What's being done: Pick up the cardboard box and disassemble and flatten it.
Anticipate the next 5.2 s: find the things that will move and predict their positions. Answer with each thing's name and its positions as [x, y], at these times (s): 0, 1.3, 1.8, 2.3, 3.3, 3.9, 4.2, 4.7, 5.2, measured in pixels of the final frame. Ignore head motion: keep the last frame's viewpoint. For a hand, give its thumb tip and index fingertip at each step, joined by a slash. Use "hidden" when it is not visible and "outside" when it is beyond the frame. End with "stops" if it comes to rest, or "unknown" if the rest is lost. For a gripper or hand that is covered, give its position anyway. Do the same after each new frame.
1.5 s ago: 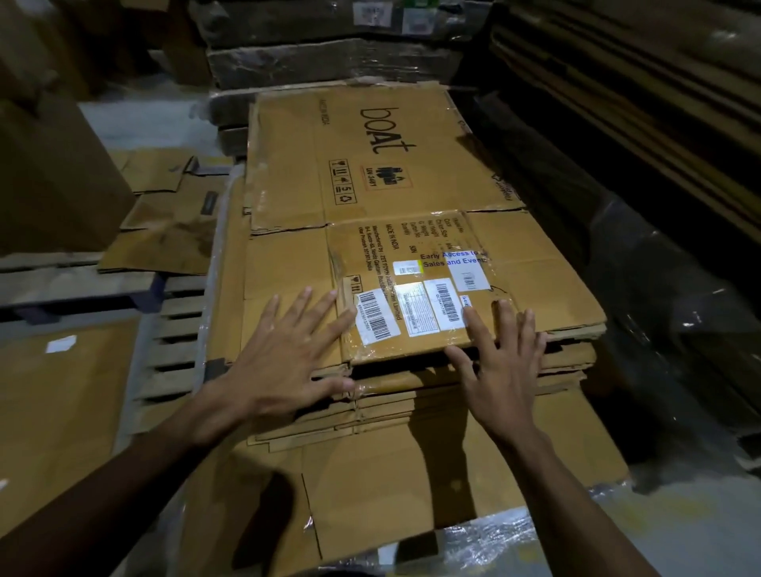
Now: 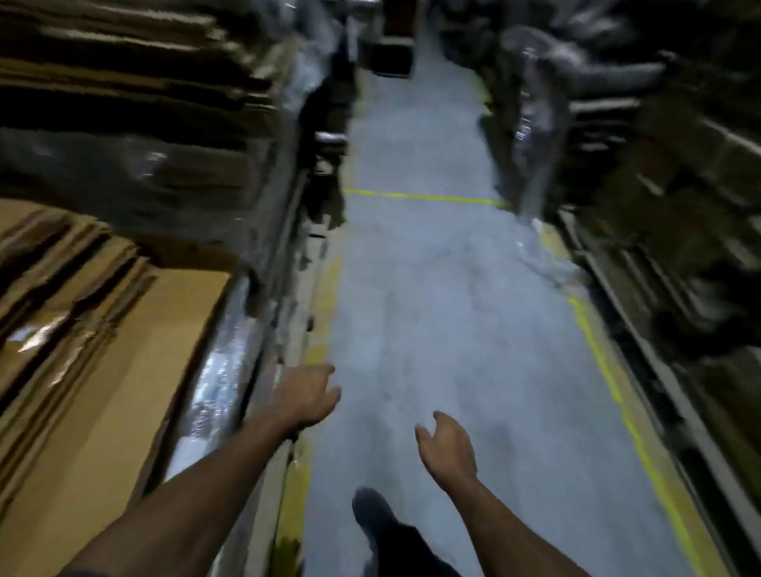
left hand: [339, 386]/[330, 367] outside outside outside outside outside outside outside outside
right hand: [422, 424]/[440, 413] outside outside outside outside outside outside outside outside

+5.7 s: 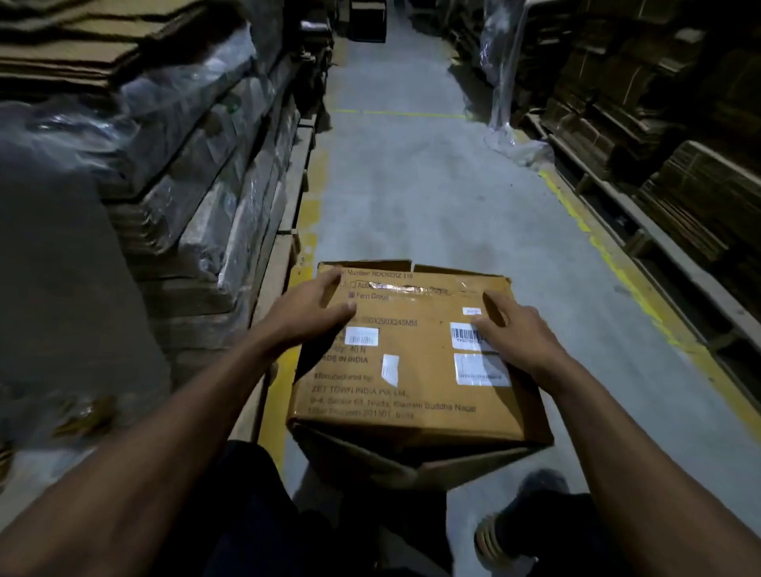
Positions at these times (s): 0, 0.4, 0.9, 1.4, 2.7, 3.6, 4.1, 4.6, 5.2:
brown boAt cardboard box: [419, 363] [414, 368] [418, 393] [414, 405] [410, 341] [403, 336] [406, 341] [395, 381] [394, 381]
left hand: [358, 302]/[347, 270] [343, 416]/[333, 313] [354, 370]/[335, 308] [364, 296]/[314, 261] [355, 370]/[350, 351] [352, 350]/[350, 334] [341, 378]/[332, 374] [327, 427]/[316, 431] [330, 401]/[322, 410]
right hand: [476, 312]/[487, 289] [485, 433]/[494, 341] [482, 390]/[519, 337] [478, 311]/[533, 290] [462, 392]/[470, 401] [462, 391]/[469, 400] [463, 391]/[469, 399] [460, 444]/[474, 445] [394, 405]/[398, 396]

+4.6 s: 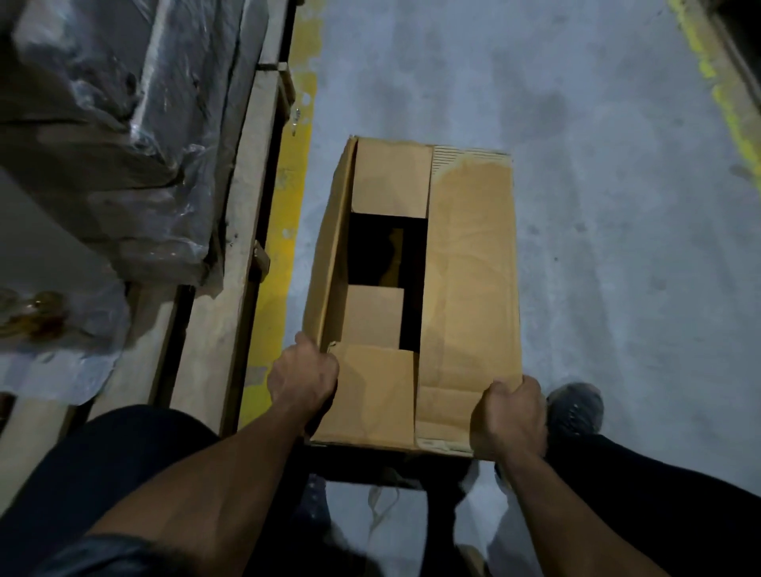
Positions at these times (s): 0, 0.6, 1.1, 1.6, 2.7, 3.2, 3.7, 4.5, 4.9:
brown boAt cardboard box: [419, 295] [417, 295] [449, 305] [429, 302] [413, 252] [419, 252] [413, 286] [397, 338] [399, 329]
left hand: [323, 351]/[309, 354] [328, 315]/[319, 324] [330, 318]/[319, 322] [329, 316]/[322, 323] [387, 299]/[377, 278] [408, 287]/[384, 291] [398, 417]/[377, 389] [371, 493]/[365, 459] [398, 302]/[400, 316]
right hand: [502, 384]/[519, 382] [416, 332]/[420, 316] [555, 315]/[572, 318] [511, 340]/[541, 333] [514, 283]/[504, 291] [512, 318]/[500, 322] [501, 319]/[502, 334] [493, 399]/[498, 410] [486, 326]/[490, 332]

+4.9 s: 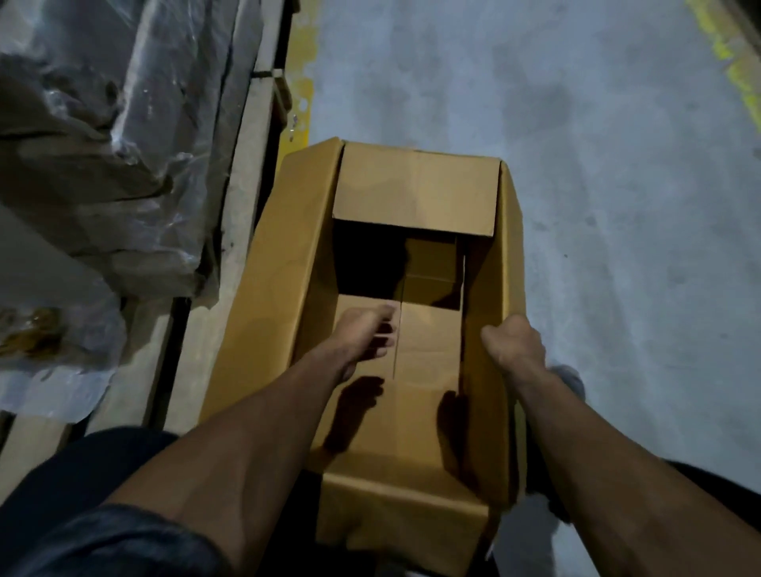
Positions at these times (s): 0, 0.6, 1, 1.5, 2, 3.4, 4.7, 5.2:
brown boAt cardboard box: [398, 333] [401, 299] [410, 268] [405, 287] [405, 288] [424, 311] [428, 268] [459, 248]
left hand: [394, 304]/[398, 319] [363, 192]/[398, 191] [438, 140]/[432, 109] [422, 171]/[422, 165] [376, 190]/[363, 155] [294, 295]/[282, 293] [453, 426]/[416, 414] [448, 320]/[445, 300]
right hand: [489, 327]/[494, 334] [491, 283]/[495, 286] [491, 284]/[491, 287] [490, 285]/[489, 284] [492, 285]/[495, 288] [579, 335]/[575, 341] [649, 279]/[662, 275] [631, 283]/[641, 280]

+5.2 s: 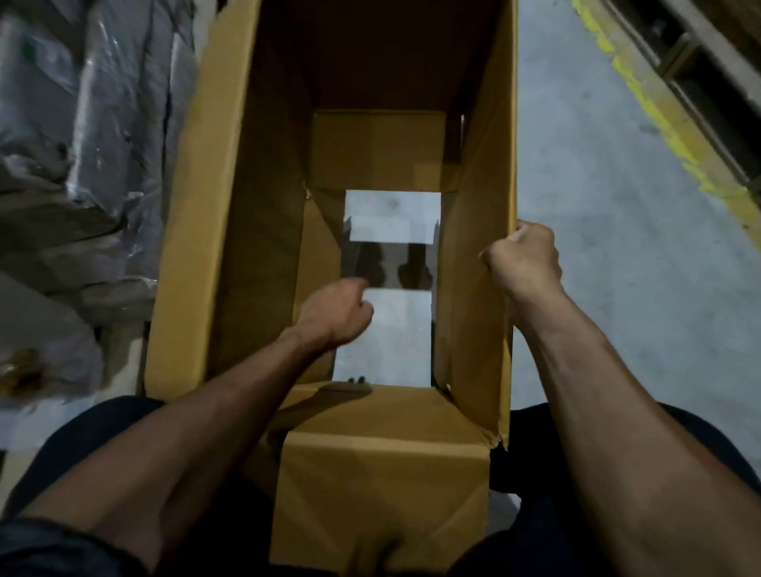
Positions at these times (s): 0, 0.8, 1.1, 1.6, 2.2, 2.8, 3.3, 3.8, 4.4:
brown boAt cardboard box: [363, 238] [358, 257] [372, 259] [498, 275] [560, 232] [447, 95] outside outside outside
left hand: [370, 298]/[370, 284] [241, 217]/[224, 226] [258, 221]/[241, 225] [380, 301]/[370, 266] [428, 322]/[433, 282] [416, 115]/[404, 129] outside outside outside
right hand: [492, 245]/[495, 242] [488, 262]/[495, 255] [513, 259]/[512, 255] [585, 261]/[584, 244] [550, 240]/[551, 231] [473, 253]/[489, 260] outside/[722, 2] unknown

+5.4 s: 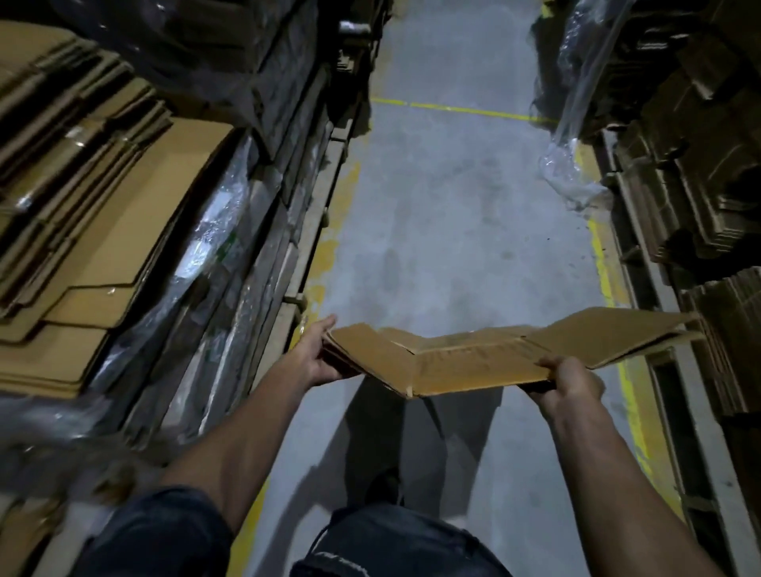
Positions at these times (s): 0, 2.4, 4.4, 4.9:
brown boAt cardboard box: [493, 355] [11, 278] hidden outside
left hand: [340, 314]/[362, 337] outside unknown
right hand: [532, 369]/[545, 358] [328, 309]/[302, 316] unknown

